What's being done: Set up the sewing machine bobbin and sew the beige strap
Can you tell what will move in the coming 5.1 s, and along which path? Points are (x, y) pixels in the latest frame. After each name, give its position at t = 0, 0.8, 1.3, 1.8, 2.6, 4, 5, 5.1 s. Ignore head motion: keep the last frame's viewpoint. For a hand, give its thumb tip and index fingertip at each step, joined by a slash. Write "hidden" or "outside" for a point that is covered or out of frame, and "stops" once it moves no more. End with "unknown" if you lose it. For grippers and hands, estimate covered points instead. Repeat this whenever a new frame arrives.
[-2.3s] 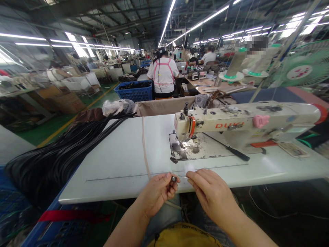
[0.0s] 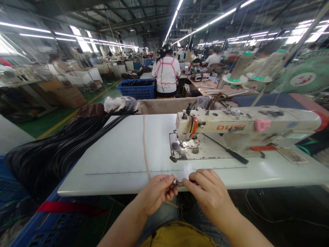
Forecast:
pink thread snips: (184, 183) (182, 182) (183, 182) (183, 182) (183, 181) (191, 185) (189, 181) (189, 181)
left hand: (175, 174)/(177, 185) (175, 174)/(179, 181) (175, 173)/(179, 178) stops
right hand: (190, 184)/(183, 182) (192, 182)/(183, 183) (192, 183)/(185, 182) (192, 182)/(185, 181) (191, 181)/(184, 181) (180, 189)/(181, 195) (190, 181)/(185, 181) (190, 181)/(185, 181)

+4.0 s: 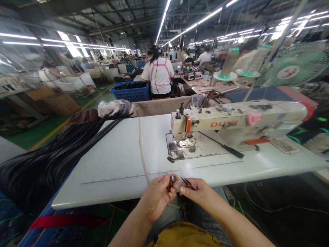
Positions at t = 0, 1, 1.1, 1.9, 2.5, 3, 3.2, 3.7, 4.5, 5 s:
small metal bobbin: (173, 179) (173, 179) (173, 179) (174, 180) (174, 182) (174, 182) (175, 182) (175, 183) (175, 183) (177, 189)
pink thread snips: (189, 184) (186, 180) (186, 180) (181, 182) (182, 183) (186, 183) (186, 183) (186, 182) (200, 184) (198, 181)
left hand: (170, 174)/(177, 179) (170, 173)/(176, 179) (170, 173)/(176, 179) (171, 174)/(177, 179) (172, 175)/(177, 180) (173, 176)/(177, 181) (173, 176)/(178, 181) (173, 176)/(177, 182) (176, 184)/(180, 178) (178, 190)/(182, 182)
right hand: (178, 190)/(180, 195) (187, 181)/(182, 181) (187, 181)/(182, 181) (188, 182)/(181, 181) (188, 184)/(183, 183) (189, 185)/(183, 184) (188, 184)/(183, 183) (189, 184)/(183, 183) (183, 185)/(185, 190) (183, 180)/(186, 185)

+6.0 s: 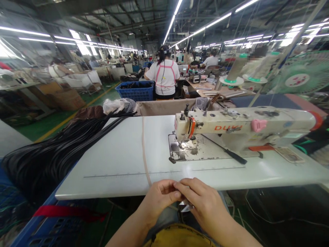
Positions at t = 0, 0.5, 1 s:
small metal bobbin: (177, 192) (177, 191) (164, 201)
pink thread snips: (186, 207) (188, 206) (176, 209)
left hand: (182, 192)/(183, 190) (178, 187)/(182, 188) (162, 200)/(164, 208)
right hand: (193, 195)/(174, 183) (190, 193)/(174, 184) (170, 208)/(158, 195)

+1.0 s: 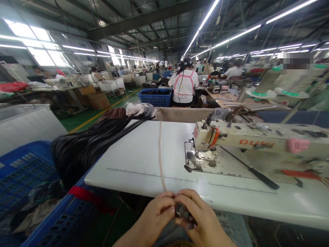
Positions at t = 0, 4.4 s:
left hand: (179, 207)/(179, 217) (169, 193)/(169, 199)
right hand: (185, 218)/(175, 201) (200, 160)/(203, 159)

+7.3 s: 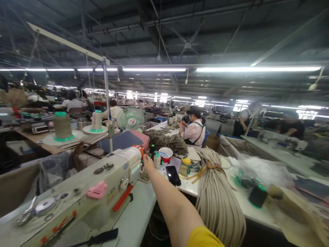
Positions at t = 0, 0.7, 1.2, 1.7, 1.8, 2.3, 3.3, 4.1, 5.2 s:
pink thread snips: hidden (101, 238) outside hidden hidden hidden hidden outside hidden
right hand: (138, 157)/(141, 155) (97, 245)/(91, 232) unknown

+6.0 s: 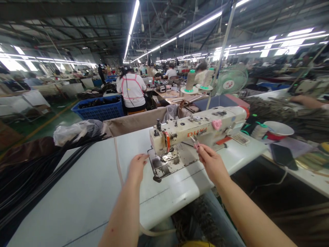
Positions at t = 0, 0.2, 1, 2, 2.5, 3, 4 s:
pink thread snips: (196, 143) (202, 138) stops
long beige strap: (121, 181) (121, 181) (125, 193) (87, 211) (141, 194) (131, 187) (159, 180)
left hand: (145, 154)/(146, 157) (144, 154)/(144, 157) (127, 163)/(126, 164) (83, 224)/(85, 223) (148, 196)/(148, 188) (118, 169)/(116, 171) (166, 188)/(172, 199)
right hand: (198, 147)/(194, 147) (203, 142)/(199, 144) (187, 177)/(183, 171) unknown

